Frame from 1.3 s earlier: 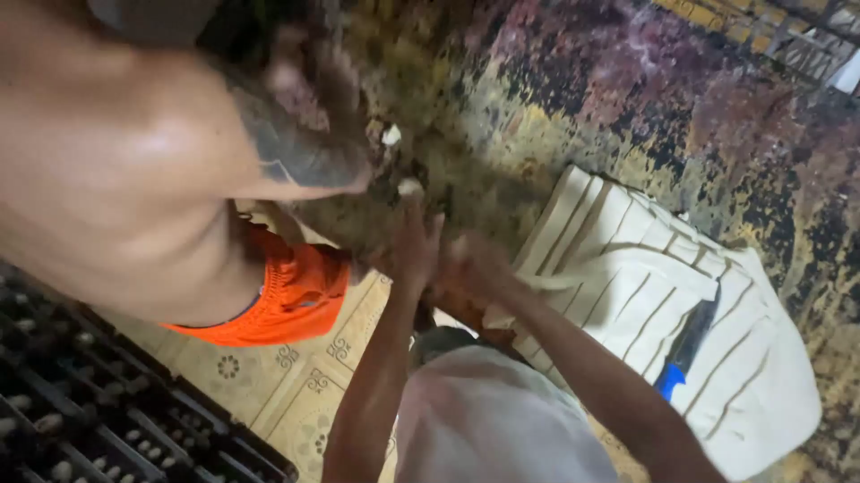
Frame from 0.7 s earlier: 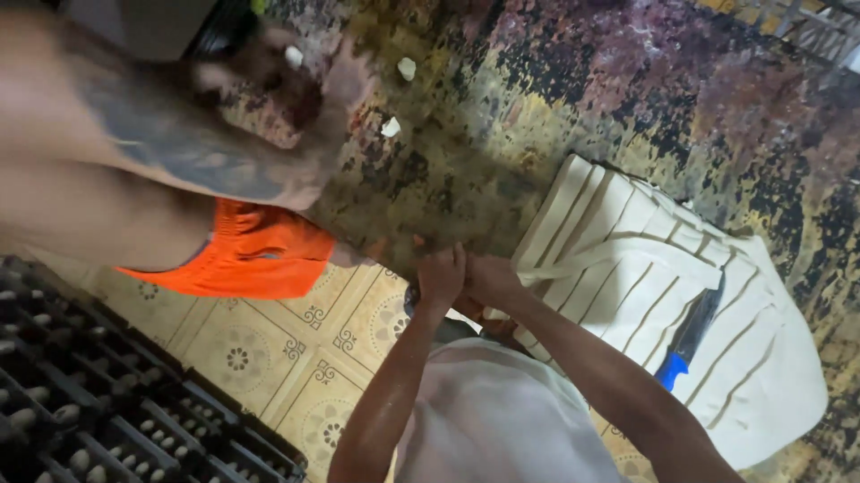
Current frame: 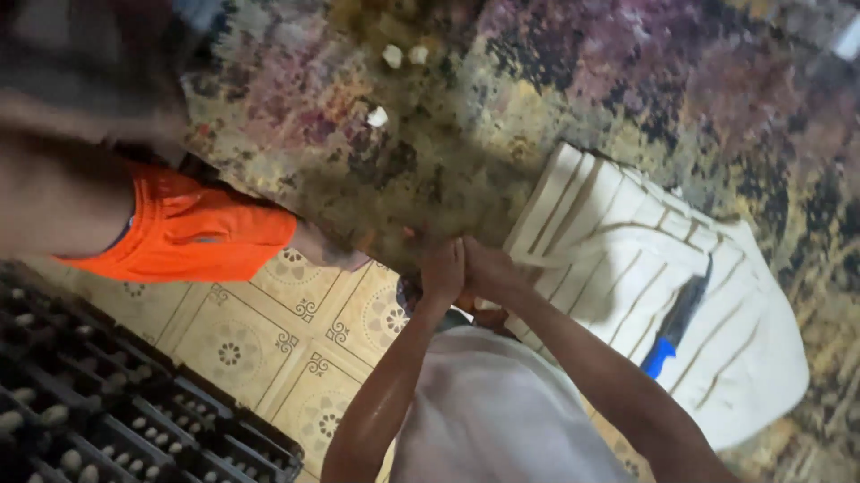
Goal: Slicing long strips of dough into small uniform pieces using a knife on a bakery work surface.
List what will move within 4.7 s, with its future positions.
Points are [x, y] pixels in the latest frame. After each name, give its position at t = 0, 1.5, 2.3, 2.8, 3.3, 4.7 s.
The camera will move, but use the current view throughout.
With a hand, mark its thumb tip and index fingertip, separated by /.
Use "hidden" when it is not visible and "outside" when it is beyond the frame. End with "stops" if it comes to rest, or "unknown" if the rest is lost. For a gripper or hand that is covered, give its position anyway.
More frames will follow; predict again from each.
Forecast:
long dough strip: [605, 241] [610, 247] [612, 246] [624, 244] [580, 257] [528, 244]
left hand: [457, 232]/[456, 258] [483, 248]/[481, 254] [485, 272]/[478, 257] [452, 191]/[445, 203] [505, 251]/[500, 245] [438, 235]/[438, 255]
right hand: [454, 274]/[462, 257] [462, 280]/[461, 246] [481, 290]/[466, 246] [454, 270]/[450, 261] [659, 256]/[671, 233] [432, 293]/[445, 283]

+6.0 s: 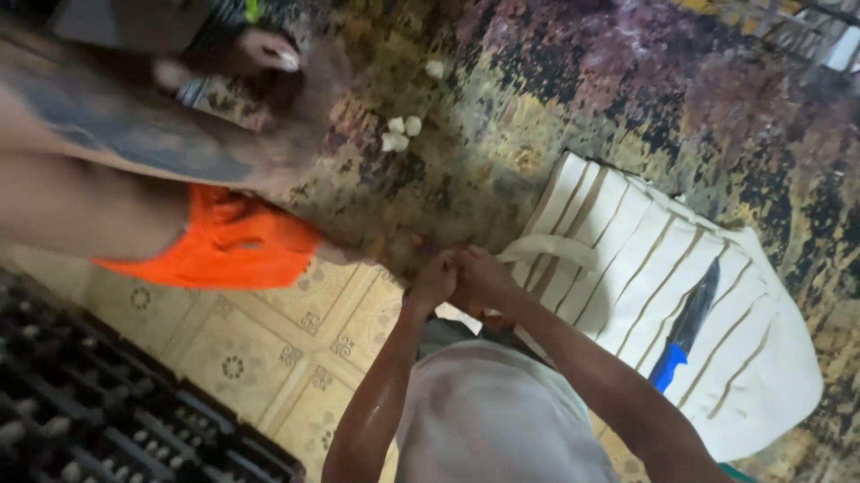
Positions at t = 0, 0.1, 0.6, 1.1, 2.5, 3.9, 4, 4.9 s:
long dough strip: [540, 244] [543, 244] [538, 245] [553, 250] [558, 252] [480, 279] [477, 277] hidden
left hand: [455, 264]/[458, 254] [464, 265]/[467, 249] [449, 237]/[446, 262] [465, 266]/[471, 246] [479, 228]/[475, 259] [470, 239]/[471, 259] [465, 237]/[462, 262] [464, 258]/[463, 276]
right hand: [459, 278]/[460, 267] [461, 291]/[459, 271] [453, 287]/[450, 261] [474, 271]/[477, 254] [479, 286]/[484, 264] [466, 284]/[475, 263] [470, 277]/[474, 264] [466, 293]/[464, 261]

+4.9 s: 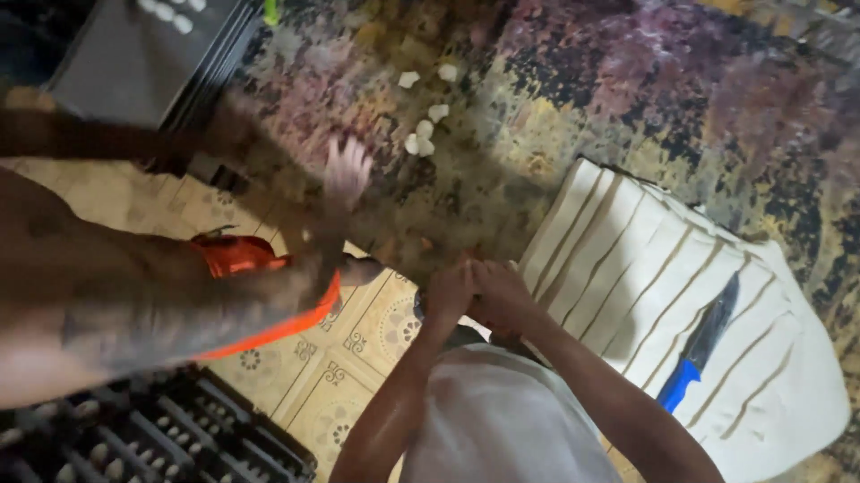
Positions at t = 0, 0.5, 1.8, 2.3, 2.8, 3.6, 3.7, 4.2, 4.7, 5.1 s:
long dough strip: [554, 228] [554, 228] [554, 228] [554, 228] [554, 228] [554, 228] [554, 228] [559, 228] [481, 260] [514, 263]
left hand: [468, 266]/[467, 282] [459, 228]/[439, 205] [460, 247]/[461, 268] [472, 268]/[473, 281] [465, 212]/[432, 189] [488, 234]/[474, 245] [486, 187]/[473, 188] [606, 176]/[602, 163] [437, 285]/[431, 277] [434, 256]/[430, 277]
right hand: [468, 300]/[467, 268] [476, 268]/[477, 234] [463, 289]/[475, 282] [473, 303]/[461, 280] [476, 286]/[474, 260] [469, 326]/[470, 312] [456, 309]/[463, 296] [523, 273]/[519, 270] [531, 276]/[543, 261] [433, 296]/[440, 274]

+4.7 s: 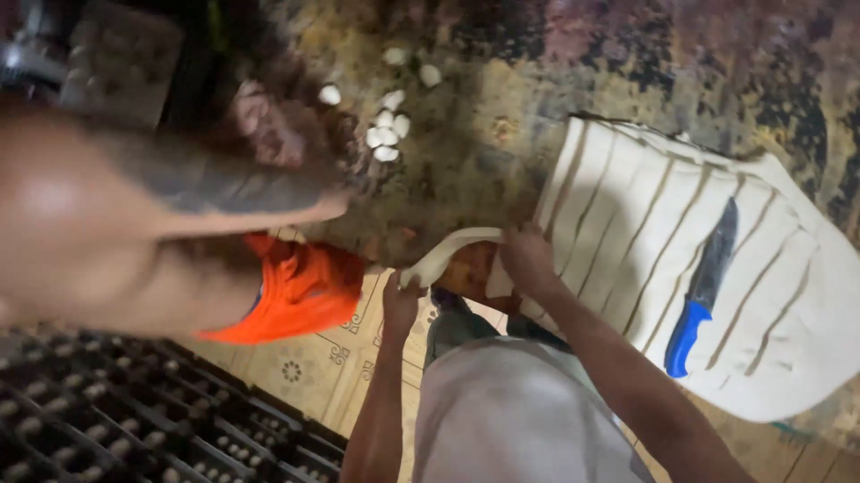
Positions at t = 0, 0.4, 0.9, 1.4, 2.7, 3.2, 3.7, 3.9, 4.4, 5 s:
long dough strip: [457, 241] [487, 236] [488, 239] [490, 243] [488, 238] [492, 235] [490, 245] [490, 241] [494, 248] [493, 251]
left hand: [416, 274]/[410, 268] [394, 248]/[399, 269] [403, 251]/[397, 231] [402, 239]/[406, 258] [412, 250]/[412, 251] [411, 224]/[404, 209] [386, 200]/[392, 214] [412, 213]/[402, 203] [379, 194]/[380, 203] [412, 215]/[413, 237]
right hand: [505, 248]/[513, 230] [408, 287]/[412, 264] [389, 264]/[402, 255] [403, 284]/[421, 267] [410, 274]/[417, 271] [404, 251]/[404, 211] [405, 281]/[415, 267] [405, 238]/[403, 216] [411, 281]/[420, 259] [429, 271]/[441, 265]

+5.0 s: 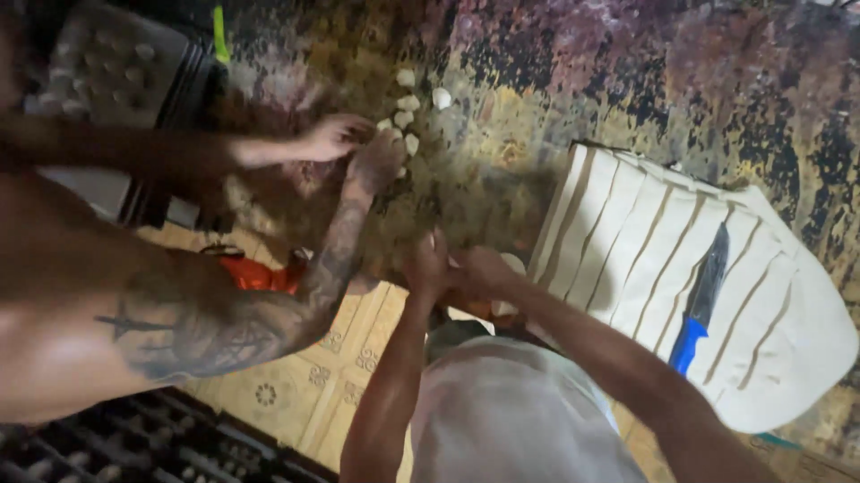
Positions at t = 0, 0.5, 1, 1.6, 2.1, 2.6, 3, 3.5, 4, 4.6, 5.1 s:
long dough strip: [511, 266] [513, 262] [508, 296] [502, 287] [513, 273] [505, 262] [518, 251] hidden hidden hidden hidden
left hand: [439, 227]/[437, 249] [458, 244]/[459, 263] [465, 244]/[442, 233] [450, 218]/[423, 193] [448, 222]/[447, 247] [452, 246]/[461, 266] [434, 197]/[404, 175] [454, 241]/[451, 265] [462, 270]/[465, 259] [445, 217]/[421, 197] [449, 233]/[448, 261]
right hand: [451, 283]/[463, 277] [466, 278]/[467, 258] [461, 269]/[456, 247] [452, 260]/[457, 222] [445, 280]/[450, 261] [445, 287]/[454, 261] [459, 212]/[459, 242] [460, 279]/[465, 268] [467, 283]/[462, 257] [467, 212]/[463, 229] [463, 283]/[466, 266]

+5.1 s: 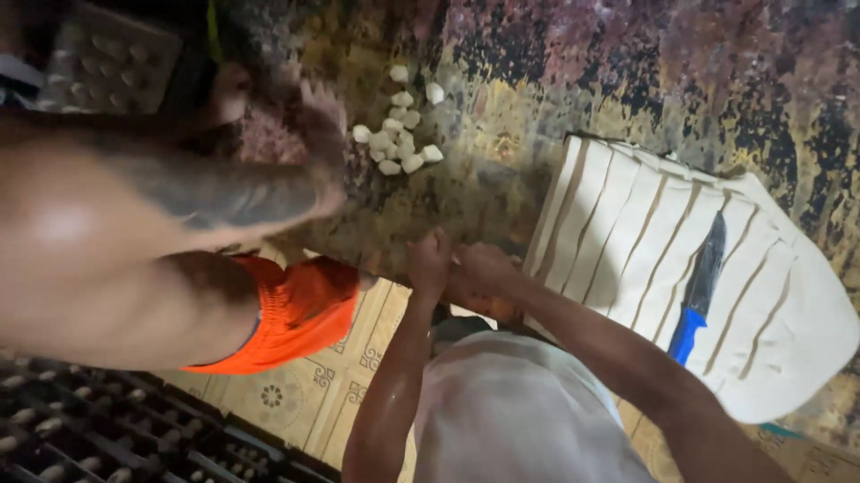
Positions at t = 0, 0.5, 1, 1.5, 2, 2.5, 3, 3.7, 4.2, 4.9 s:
knife with blue handle: [699, 291] [699, 291] [699, 291] [699, 291] [733, 299] [758, 283] stops
long dough strip: hidden [461, 261] [403, 267] hidden hidden hidden hidden hidden hidden hidden
long dough strip: [552, 211] [552, 211] [552, 211] [569, 204] [589, 216] [505, 262] [442, 270] [548, 242] [547, 243] [555, 243]
left hand: [441, 232]/[442, 259] [473, 264]/[464, 266] [390, 205]/[360, 183] [561, 287]/[550, 287] [638, 150]/[632, 139] [422, 251]/[416, 235] [415, 270]/[401, 262] [433, 263]/[437, 289] [426, 255]/[412, 244] [441, 254]/[430, 227]
right hand: [457, 280]/[460, 264] [460, 289]/[467, 265] [396, 291]/[412, 277] [640, 296]/[665, 282] [749, 346]/[772, 323] [552, 305]/[585, 263] [475, 335]/[482, 317] [447, 279]/[442, 253] [435, 285]/[431, 256] [421, 259]/[431, 250]

